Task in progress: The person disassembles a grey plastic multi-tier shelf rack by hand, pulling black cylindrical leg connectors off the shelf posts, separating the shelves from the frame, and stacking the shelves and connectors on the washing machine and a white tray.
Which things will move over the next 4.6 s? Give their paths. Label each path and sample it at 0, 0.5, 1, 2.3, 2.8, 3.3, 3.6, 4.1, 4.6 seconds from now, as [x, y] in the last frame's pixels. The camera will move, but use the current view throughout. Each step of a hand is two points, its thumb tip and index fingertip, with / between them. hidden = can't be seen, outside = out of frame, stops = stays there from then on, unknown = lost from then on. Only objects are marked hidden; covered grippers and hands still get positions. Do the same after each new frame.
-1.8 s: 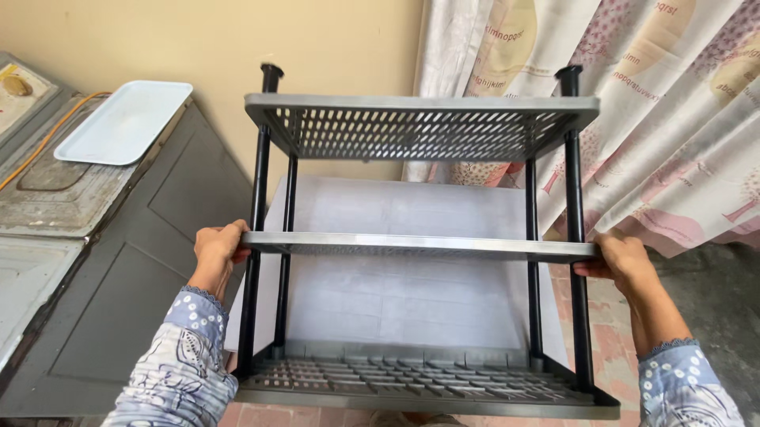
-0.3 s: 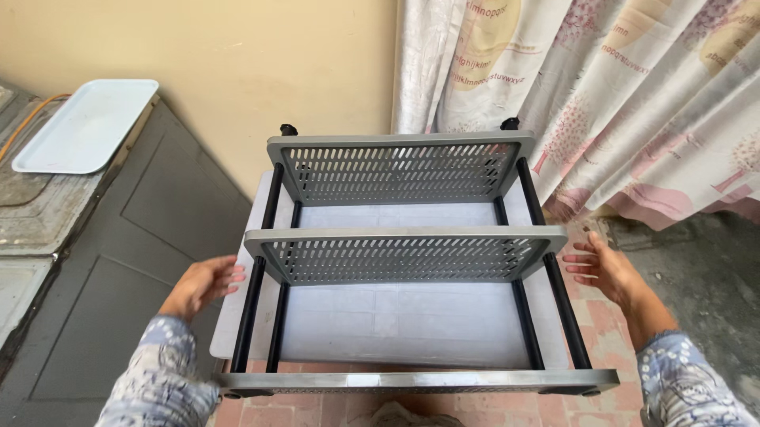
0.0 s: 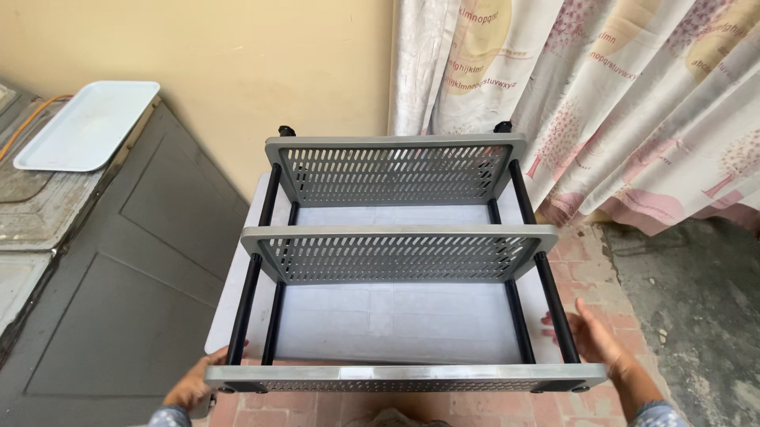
grey plastic three-tier shelf rack: [400, 255] [402, 259] [409, 292] [403, 146] [400, 151] [395, 155] [395, 156] [407, 160] [513, 164]
black flared leg connector: hidden hidden hidden [499, 263] [499, 263] [499, 263] [504, 267] [523, 279] [683, 309]
left hand: [235, 358]/[246, 339] [205, 361]/[215, 355] [92, 347]/[131, 333] [121, 35]/[131, 41] [87, 117]/[147, 108] [214, 195]/[208, 176] [233, 203]/[221, 186] [238, 209]/[235, 207] [352, 223]/[346, 216]
right hand: [576, 297]/[542, 316] [593, 315]/[556, 313] [698, 292]/[651, 277] [655, 103]/[606, 118] [638, 119]/[597, 139] [588, 158]/[582, 160] [568, 182]/[577, 175] [584, 190]/[587, 192] [756, 207]/[751, 208]

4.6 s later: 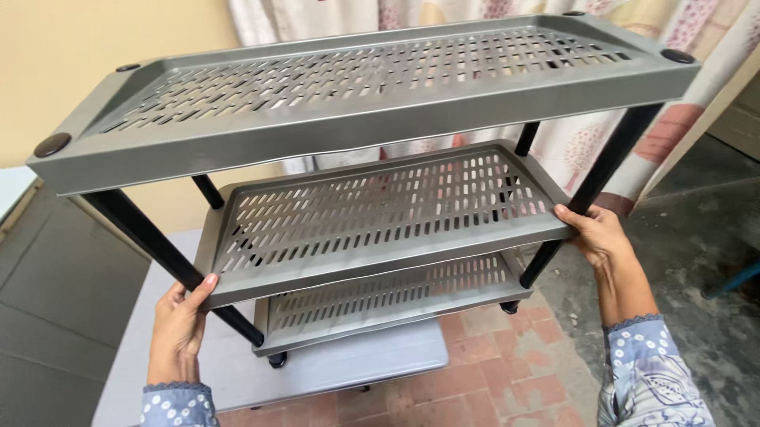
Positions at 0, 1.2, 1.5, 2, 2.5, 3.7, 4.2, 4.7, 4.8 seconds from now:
grey plastic three-tier shelf rack: [380, 202] [633, 162] [631, 174] [613, 199] [569, 222] [531, 235] [534, 250] stops
black flared leg connector: [509, 306] [718, 255] [722, 250] [690, 272] hidden hidden hidden hidden hidden
left hand: [211, 280]/[208, 273] [503, 226]/[490, 218] [508, 248]/[492, 243] [509, 279]/[487, 272] [472, 306]/[464, 305] [447, 315]/[438, 311] [437, 330]/[431, 328] [459, 329]/[445, 329] [471, 332]/[453, 333]
right hand: [561, 209]/[562, 210] [754, 198]/[752, 198] [733, 204]/[731, 200] [700, 236]/[691, 230] [646, 261]/[646, 255] [605, 270]/[607, 265] [608, 273]/[608, 275] [603, 291]/[613, 290] [601, 295]/[614, 292]

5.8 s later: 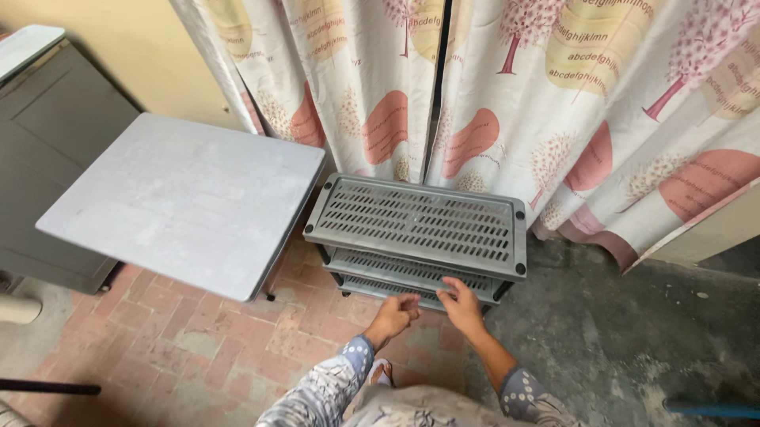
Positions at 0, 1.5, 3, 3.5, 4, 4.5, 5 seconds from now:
grey plastic three-tier shelf rack: [416, 240] [416, 240] [418, 263] [430, 258] [462, 233] [448, 150] [386, 142]
left hand: [420, 312]/[420, 298] [373, 302]/[367, 286] [306, 277]/[306, 274] [303, 279]/[303, 276] [295, 276]/[295, 273] [282, 248]/[292, 258] [258, 267]/[267, 265]
right hand: [437, 290]/[443, 277] [457, 307]/[470, 295] [493, 308]/[500, 309] [516, 325]/[525, 324] [592, 312]/[612, 304] [627, 146]/[642, 140] [478, 45]/[500, 14]

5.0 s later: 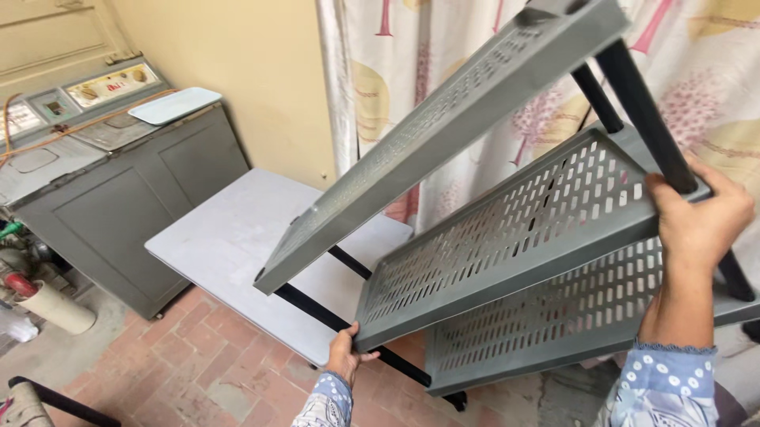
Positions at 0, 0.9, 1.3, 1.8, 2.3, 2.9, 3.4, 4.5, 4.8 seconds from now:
grey plastic three-tier shelf rack: [517, 237] [413, 210] [386, 202] [379, 201] [330, 191] [318, 186] [347, 200] [295, 153] [290, 171]
left hand: [357, 321]/[362, 322] [318, 306]/[323, 306] [322, 305]/[326, 306] [313, 297]/[311, 300] [240, 191]/[231, 167] [246, 182]/[249, 178] [252, 191]/[253, 191] [233, 200]/[242, 200] [215, 197]/[217, 200]
right hand: [658, 186]/[682, 167] [436, 123]/[447, 97] [365, 112]/[370, 81] [331, 111]/[336, 84] [325, 116]/[327, 89] [256, 141]/[250, 110] [275, 178]/[297, 172] [196, 127]/[197, 95] [186, 135]/[182, 104]

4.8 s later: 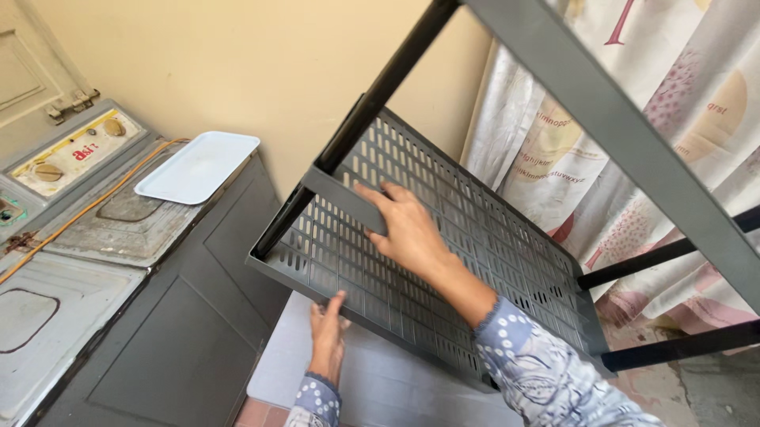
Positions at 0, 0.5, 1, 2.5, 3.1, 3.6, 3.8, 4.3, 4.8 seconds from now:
grey plastic three-tier shelf rack: [475, 237] [446, 247] [439, 268] [435, 270] [435, 276] [437, 280] [438, 274] [452, 280] [360, 271]
black flared leg connector: hidden [297, 61] [241, 131] [190, 167] [199, 167] [198, 165] [205, 166] [215, 169] [215, 169]
left hand: [341, 294]/[332, 294] [345, 327]/[351, 325] [355, 357]/[359, 355] [274, 300]/[269, 291] [280, 294]/[268, 284] [279, 298]/[268, 287] [280, 299]/[266, 288] [282, 290]/[259, 275] [221, 224]/[189, 186]
right hand: [370, 235]/[360, 182] [331, 281]/[308, 242] [324, 313]/[301, 282] [407, 352]/[408, 321] [482, 361]/[487, 370] [498, 337]/[490, 352] [498, 330]/[492, 344] [392, 328]/[396, 331] [232, 215]/[247, 210]

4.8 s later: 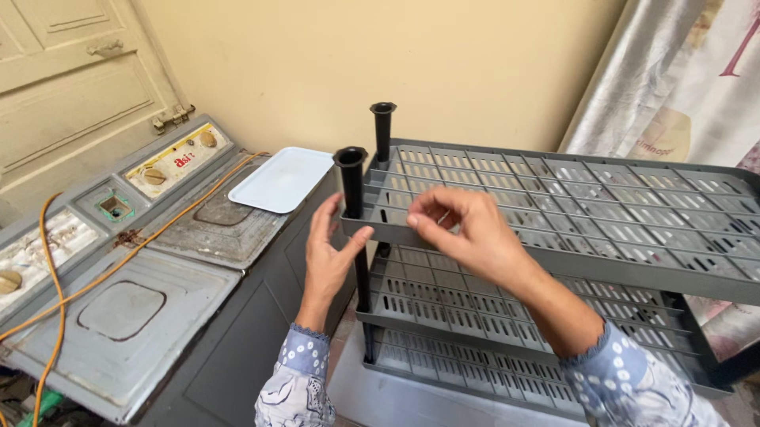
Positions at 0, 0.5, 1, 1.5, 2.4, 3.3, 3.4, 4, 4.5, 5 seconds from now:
grey plastic three-tier shelf rack: [534, 279] [502, 259] [513, 269] [519, 278] [527, 280] [511, 283] stops
black flared leg connector: [351, 181] [374, 186] [365, 191] [359, 193] [363, 173] [256, 177] [257, 162] [277, 194] [279, 205] [266, 199]
left hand: [368, 230]/[339, 195] [393, 225]/[370, 182] [376, 214]/[370, 198] [366, 221]/[367, 205] [364, 221]/[353, 193] [272, 212]/[275, 197] [257, 207]/[261, 194] [262, 208]/[263, 200] [268, 215]/[269, 206] [270, 207]/[274, 196]
right hand: [413, 221]/[416, 218] [342, 198]/[360, 195] [333, 198]/[358, 195] [329, 201]/[352, 202] [329, 184]/[356, 187] [227, 182]/[243, 165] [231, 179]/[253, 163] [281, 209]/[284, 190] [286, 217]/[287, 204] [272, 200]/[272, 185]

